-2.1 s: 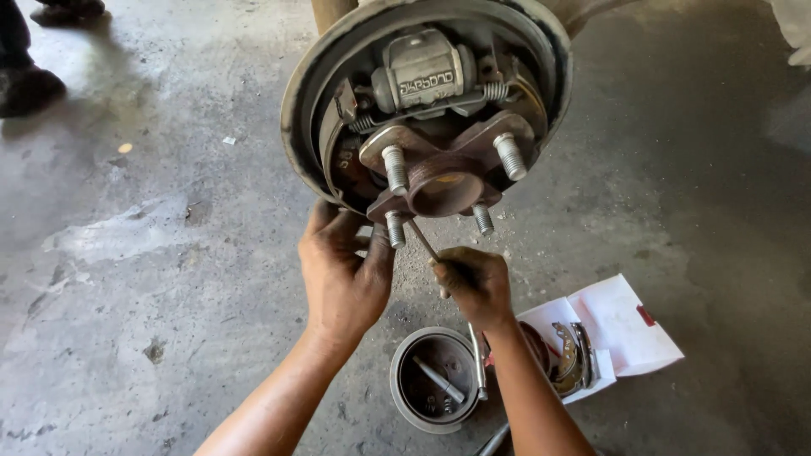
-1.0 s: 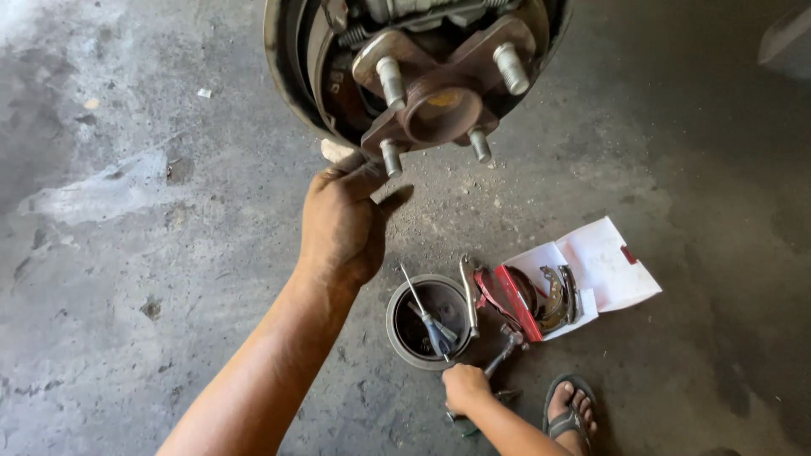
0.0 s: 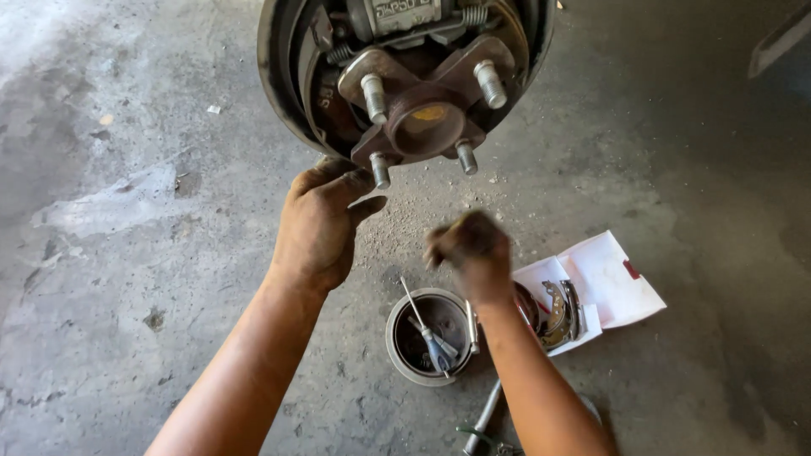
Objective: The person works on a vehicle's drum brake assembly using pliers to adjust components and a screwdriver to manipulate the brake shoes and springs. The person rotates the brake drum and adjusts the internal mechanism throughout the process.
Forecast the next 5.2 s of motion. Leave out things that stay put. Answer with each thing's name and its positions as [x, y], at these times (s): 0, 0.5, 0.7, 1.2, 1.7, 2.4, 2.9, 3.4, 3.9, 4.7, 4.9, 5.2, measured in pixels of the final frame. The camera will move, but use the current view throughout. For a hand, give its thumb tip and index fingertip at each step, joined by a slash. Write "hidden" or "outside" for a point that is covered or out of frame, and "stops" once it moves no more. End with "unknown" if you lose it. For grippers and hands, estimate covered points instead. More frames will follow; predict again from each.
long red-handled screwdriver: [452, 350] [450, 190] [435, 191] hidden hidden hidden hidden hidden hidden hidden hidden [522, 171]
left hand: [369, 175]/[379, 170] [376, 172]/[385, 166] [380, 170]/[389, 166] [385, 155]/[389, 142] [376, 153]/[386, 143] [375, 146]/[383, 143] [349, 182]/[330, 170] [385, 163]/[381, 199] [377, 162]/[383, 206] [390, 169]/[397, 201] [395, 172]/[399, 194] [395, 167]/[391, 162]
right hand: [428, 232]/[431, 241] [486, 208]/[499, 202] [458, 208]/[467, 205] [407, 178]/[399, 184] [373, 174]/[368, 198] [376, 170]/[368, 177] [316, 229]/[318, 245] [409, 177]/[402, 191] [399, 176]/[387, 196] [412, 205]/[411, 215] [449, 211]/[447, 215] [461, 157]/[486, 125]

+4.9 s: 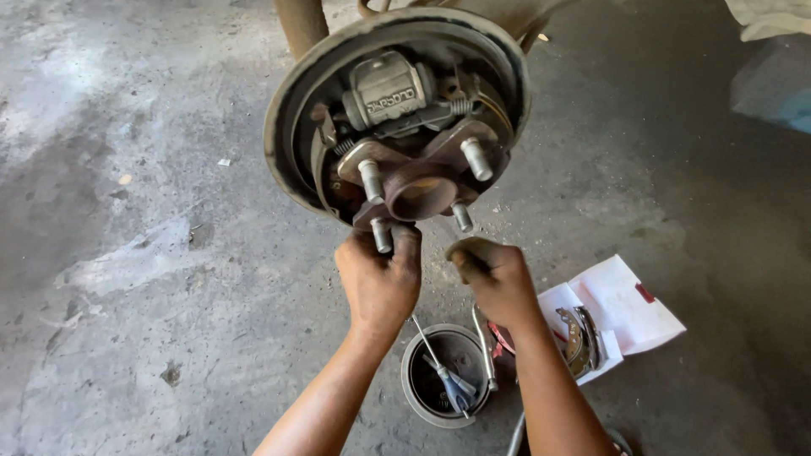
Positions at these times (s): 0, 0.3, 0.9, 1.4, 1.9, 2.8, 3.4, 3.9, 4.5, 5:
long red-handled screwdriver: hidden [518, 219] [504, 210] [501, 208] [500, 207] [477, 209] [519, 251] [507, 263] [477, 289] [422, 294]
left hand: [397, 229]/[402, 249] [396, 225]/[392, 220] [422, 233]/[407, 223] [439, 221]/[445, 232] [402, 230]/[389, 219] [380, 215]/[389, 212] [402, 238]/[315, 217] [373, 239]/[353, 238] [317, 238]/[302, 219] [398, 230]/[361, 242]
right hand: [452, 257]/[450, 261] [458, 210]/[479, 177] [464, 213]/[489, 189] [459, 203]/[479, 191] [461, 205]/[483, 195] [453, 207]/[471, 191] [466, 221]/[507, 179] [452, 226]/[483, 202] [431, 275]/[431, 262] [404, 278]/[411, 302]

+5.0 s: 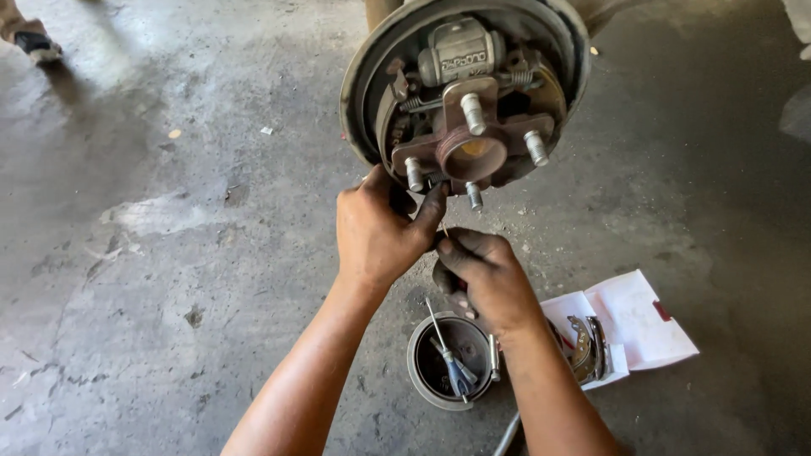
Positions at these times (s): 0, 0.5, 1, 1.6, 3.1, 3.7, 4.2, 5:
long red-handled screwdriver: [454, 257] [449, 225] [457, 215] [445, 209] [578, 176] [565, 138] [577, 143] [595, 150]
left hand: [443, 190]/[407, 198] [441, 197]/[409, 196] [432, 194]/[410, 197] [393, 178]/[398, 203] [437, 199]/[397, 214] [449, 201]/[441, 193] [461, 205]/[457, 205] [501, 201]/[506, 201]
right hand: [438, 240]/[442, 262] [444, 234]/[449, 257] [461, 235]/[455, 243] [442, 213]/[446, 235] [510, 165]/[519, 182] [503, 158]/[511, 160] [499, 180]/[516, 161] [539, 165]/[556, 167]

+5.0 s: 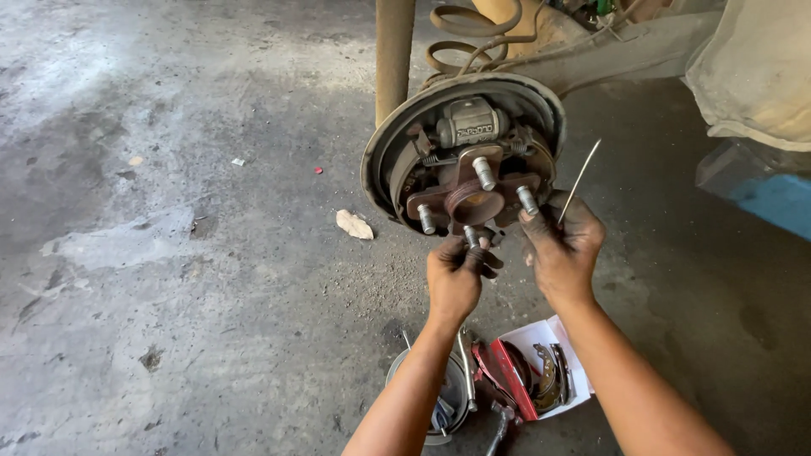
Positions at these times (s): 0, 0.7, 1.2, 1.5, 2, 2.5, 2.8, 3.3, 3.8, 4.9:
long red-handled screwdriver: [569, 200] [542, 232] [452, 385] [439, 386] [449, 388] [454, 389] hidden hidden hidden [473, 390]
left hand: [487, 240]/[491, 239] [451, 305]/[448, 307] [415, 412]/[402, 402] [411, 407]/[402, 404] [408, 400]/[403, 399] [404, 400]/[403, 402] [392, 323]/[388, 323] [429, 214]/[402, 238] [430, 203]/[418, 234] [406, 162]/[365, 121]
right hand: [523, 210]/[537, 213] [520, 239]/[518, 245] [462, 394]/[462, 390] [451, 398]/[443, 376] [460, 382]/[457, 369] [457, 366]/[456, 365] [467, 301]/[464, 292] [531, 211]/[561, 152] [526, 191]/[547, 144] [506, 235]/[511, 233]

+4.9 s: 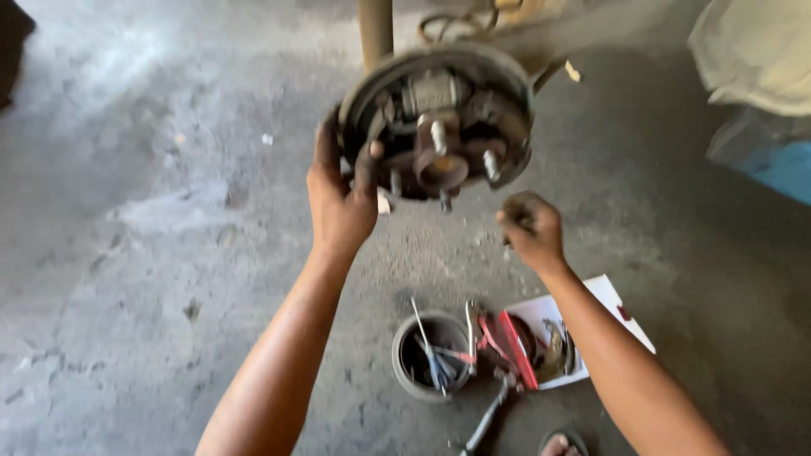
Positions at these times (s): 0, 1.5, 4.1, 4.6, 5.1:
small red-handled screwdriver: hidden hidden hidden [524, 260] [497, 186]
left hand: [375, 140]/[341, 103] [398, 172]/[332, 117] [391, 134]/[360, 99] [409, 136]/[367, 107] [417, 139]/[366, 98]
right hand: [500, 212]/[505, 211] outside unknown

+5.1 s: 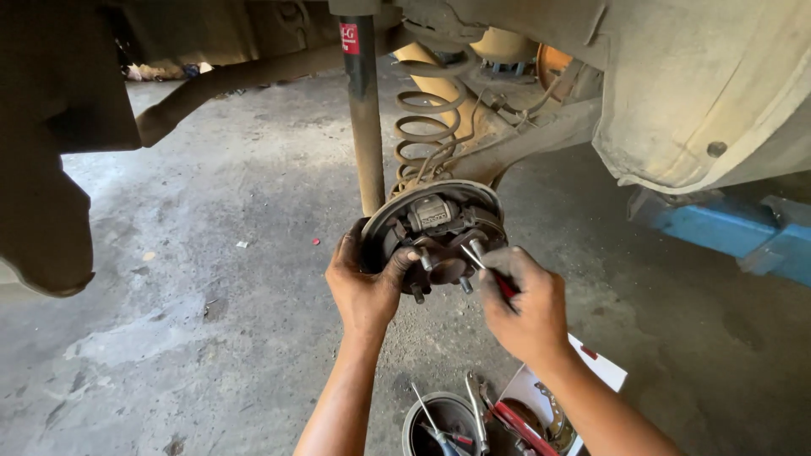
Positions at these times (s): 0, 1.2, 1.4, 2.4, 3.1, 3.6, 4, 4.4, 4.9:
small red-handled screwdriver: [492, 274] [472, 267] [469, 261] [462, 248] [473, 241] [458, 251] [473, 241] [472, 250] [459, 256]
left hand: [425, 246]/[375, 217] [426, 247]/[370, 219] [424, 246]/[370, 218] [424, 244]/[373, 219] [411, 243]/[374, 216] [403, 242]/[373, 220] stops
right hand: [481, 273]/[476, 269] [470, 266]/[464, 258] [469, 262]/[466, 256] [465, 256]/[469, 251] [481, 251]/[475, 244] [455, 265]/[464, 264] [485, 252]/[492, 240] [477, 260]/[478, 261] [455, 265]/[461, 268]

